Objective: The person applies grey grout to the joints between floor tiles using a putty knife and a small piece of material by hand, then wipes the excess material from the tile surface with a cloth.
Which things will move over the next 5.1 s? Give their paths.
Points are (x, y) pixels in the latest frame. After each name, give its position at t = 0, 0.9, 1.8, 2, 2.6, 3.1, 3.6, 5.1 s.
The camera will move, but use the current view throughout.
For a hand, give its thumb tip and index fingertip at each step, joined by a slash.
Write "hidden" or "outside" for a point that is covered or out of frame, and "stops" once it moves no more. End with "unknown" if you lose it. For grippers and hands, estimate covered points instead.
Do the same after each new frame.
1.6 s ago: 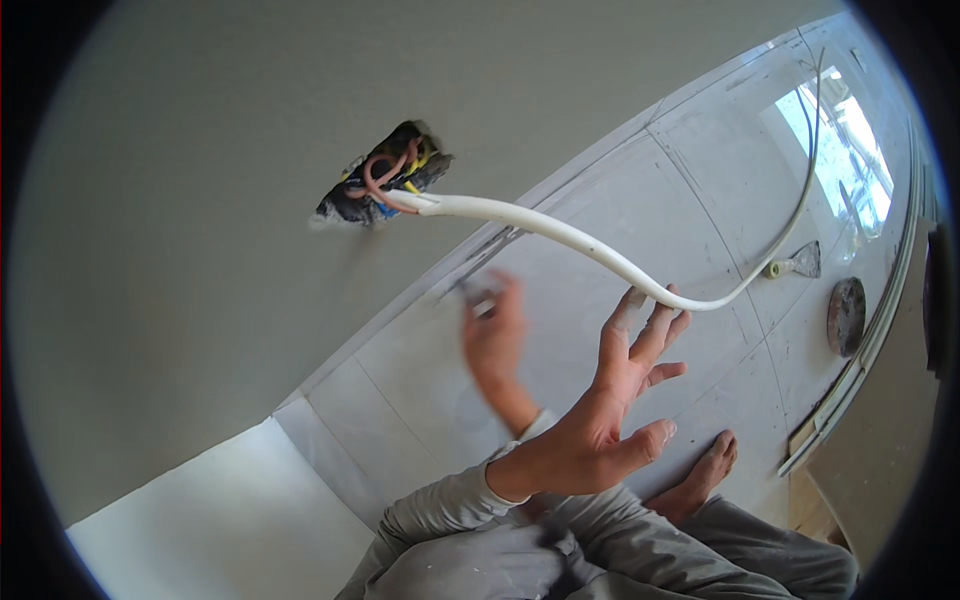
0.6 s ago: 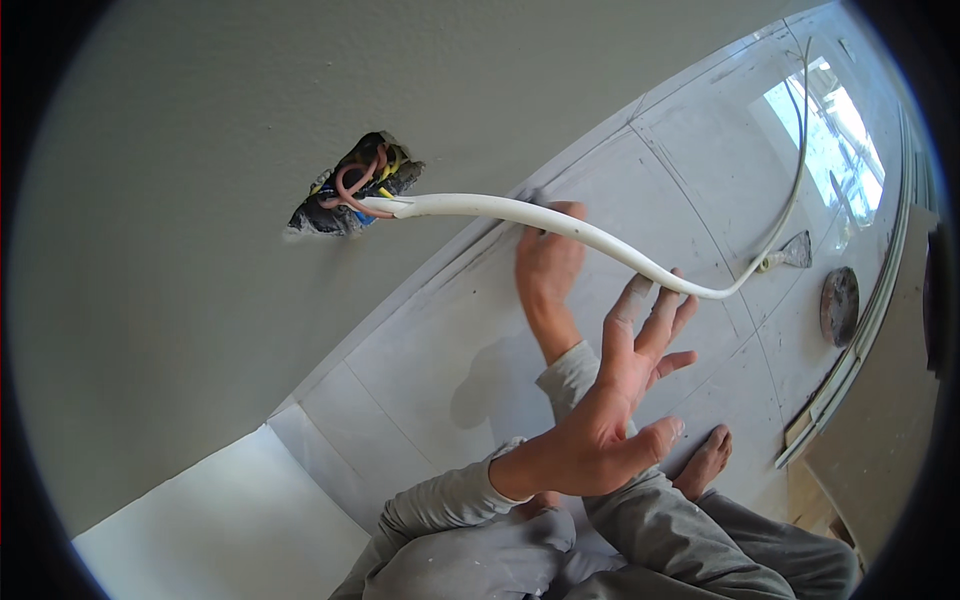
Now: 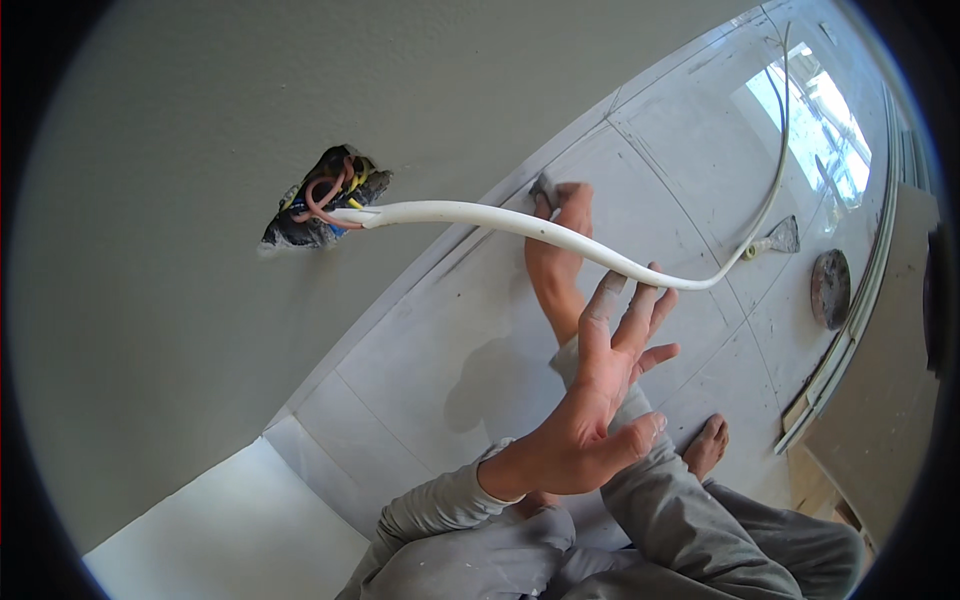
small grey rubber grout spreader: (545, 189) (598, 150) (372, 357) (424, 367) (363, 391) (362, 373) (345, 363) (445, 304)
left hand: (656, 425)/(613, 260) (673, 426)/(620, 253) (679, 399)/(615, 246) (649, 358)/(586, 257) (395, 454)/(379, 444) (423, 465)/(406, 460) (423, 464)/(408, 457) (428, 471)/(414, 464)
right hand: (544, 199)/(559, 194) (598, 160)/(607, 152) (390, 358)/(387, 346) (424, 377)/(428, 363) (384, 397)/(367, 397) (386, 379)/(379, 380) (367, 376)/(355, 378) (433, 314)/(442, 309)

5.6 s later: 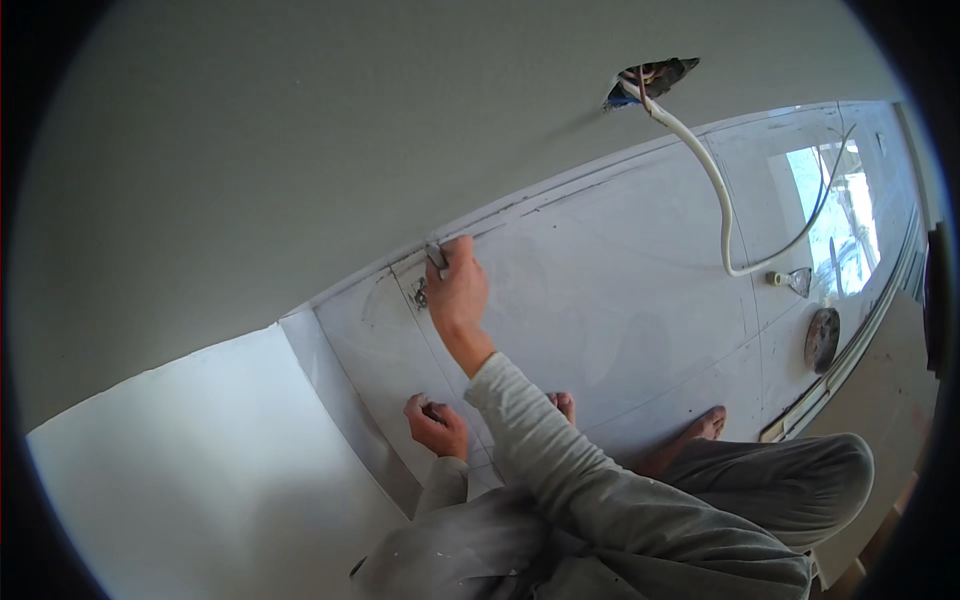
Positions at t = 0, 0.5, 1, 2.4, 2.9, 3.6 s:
small grey rubber grout spreader: (437, 256) (535, 210) (566, 206) (473, 231) (452, 260) (380, 293)
right hand: (437, 263)/(454, 252) (510, 218)/(532, 215) (560, 211)/(574, 199) (471, 246)/(473, 234) (459, 266)/(461, 258) (393, 298)/(385, 293)

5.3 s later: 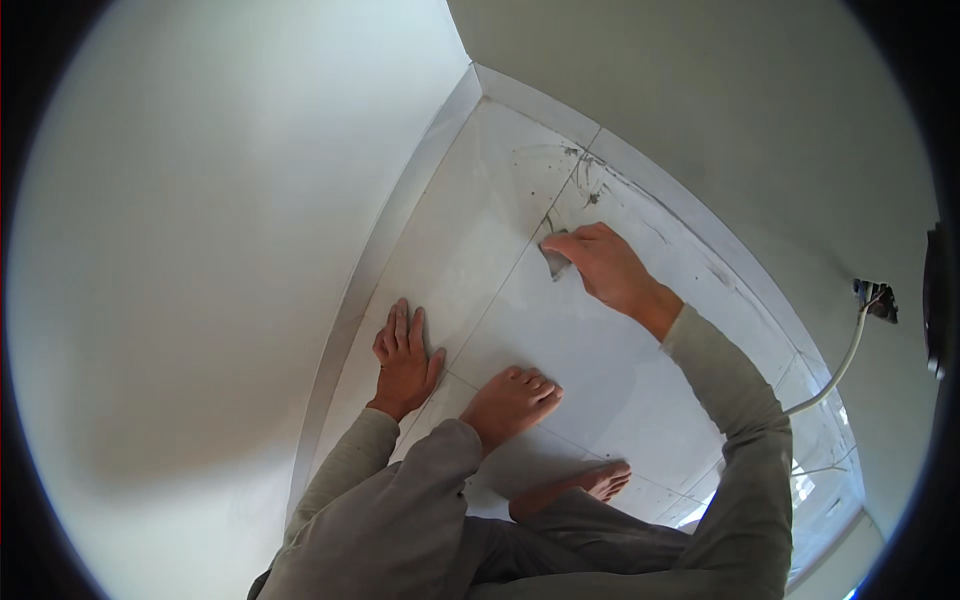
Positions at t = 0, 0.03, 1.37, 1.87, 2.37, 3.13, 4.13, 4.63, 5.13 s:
small grey rubber grout spreader: (555, 259) (551, 265) (535, 146) (654, 214) (754, 307) (645, 201) (585, 176) (570, 158) (573, 155)
right hand: (571, 251)/(543, 234) (571, 255)/(542, 240) (548, 161)/(535, 149) (660, 226)/(658, 212) (748, 308)/(764, 306) (645, 227)/(653, 211) (590, 193)/(595, 177) (584, 158)/(579, 157) (584, 159)/(579, 156)

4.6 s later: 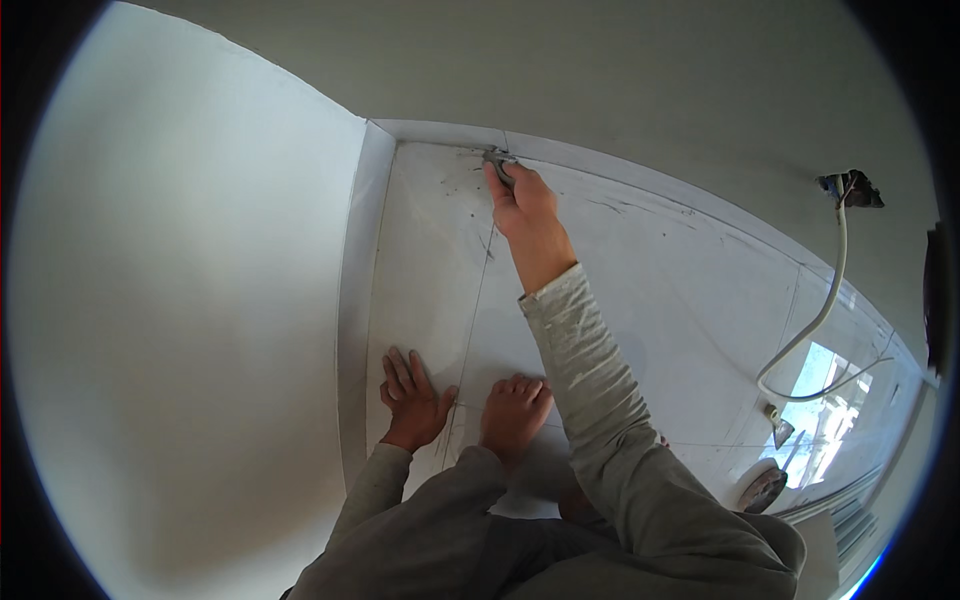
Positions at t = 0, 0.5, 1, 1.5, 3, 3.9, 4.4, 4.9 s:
small grey rubber grout spreader: (501, 165) (502, 162) (501, 163) (508, 164) (509, 167) (491, 261) (479, 342) (493, 332)
right hand: (514, 160)/(510, 160) (513, 162)/(509, 160) (515, 159)/(510, 158) (520, 158)/(513, 156) (513, 160)/(509, 159) (507, 270)/(497, 271) (496, 355)/(487, 349) (516, 339)/(493, 332)

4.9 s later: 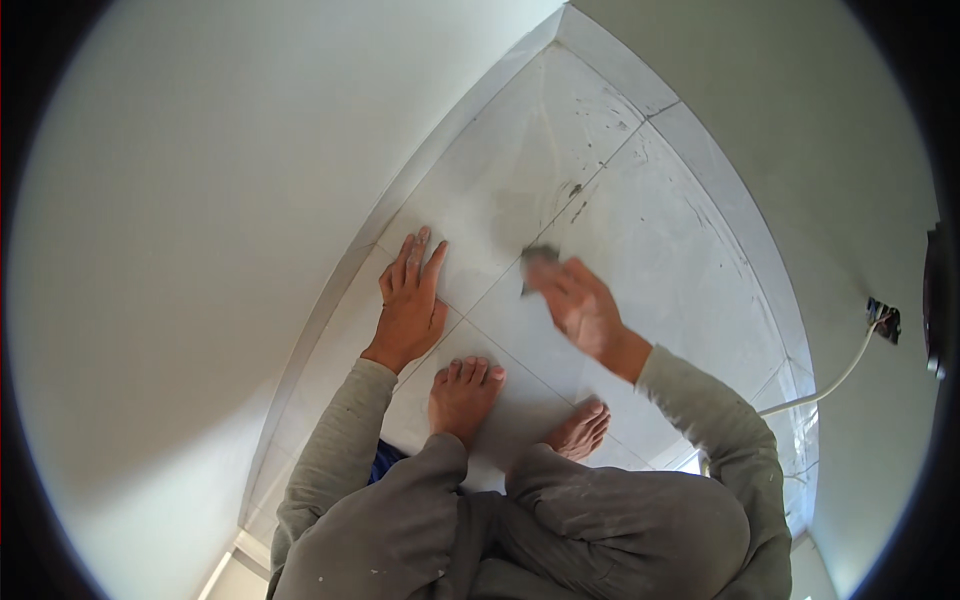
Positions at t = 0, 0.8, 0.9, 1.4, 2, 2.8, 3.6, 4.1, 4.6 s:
small grey rubber grout spreader: (535, 265) (602, 156) (586, 180) (555, 207) (510, 284) (574, 204) (549, 252) (486, 328) (478, 310)
right hand: (555, 284)/(538, 265) (612, 193)/(594, 172) (599, 212)/(583, 187) (569, 238)/(556, 215) (527, 302)/(513, 286) (609, 213)/(584, 202) (583, 255)/(564, 237) (511, 332)/(491, 314) (502, 329)/(477, 309)

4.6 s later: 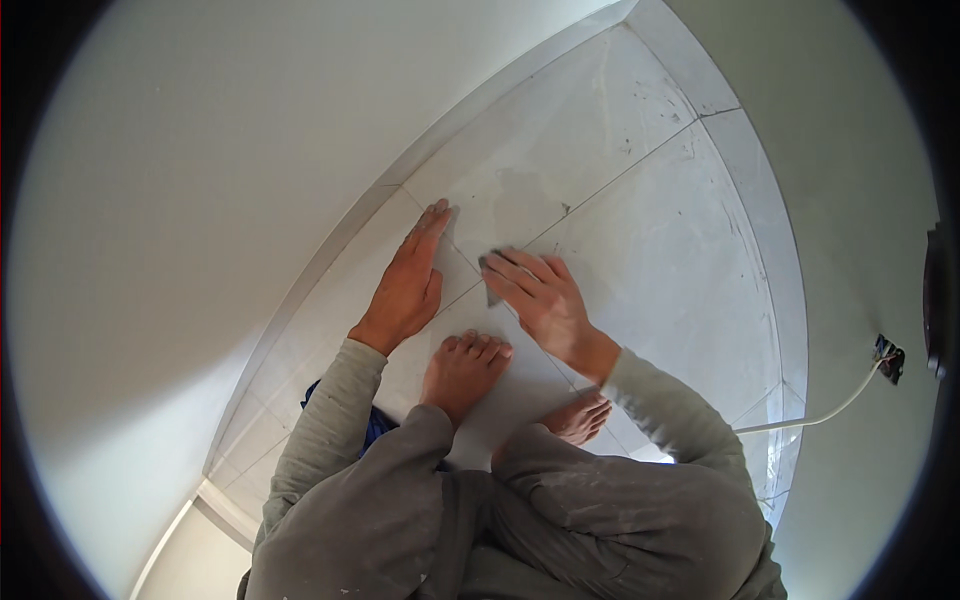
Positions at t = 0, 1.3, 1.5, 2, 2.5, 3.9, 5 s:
small grey rubber grout spreader: (494, 276) (496, 264) (492, 320) (638, 473) (631, 521) (656, 539) (656, 528)
putty knife with green handle: hidden (689, 486) (689, 486) (689, 486) (680, 482) (655, 544) (670, 506)
left hand: (422, 270)/(445, 214) (464, 229)/(472, 214) (536, 189)/(547, 168) (688, 442)/(693, 439) (674, 468)/(689, 467) (647, 535)/(636, 546) (655, 504)/(662, 494)
right hand: (516, 300)/(493, 274) (500, 280)/(495, 260) (500, 334)/(495, 313) (642, 475)/(632, 468) (630, 525)/(631, 521) (656, 534)/(667, 533) (655, 532)/(662, 525)

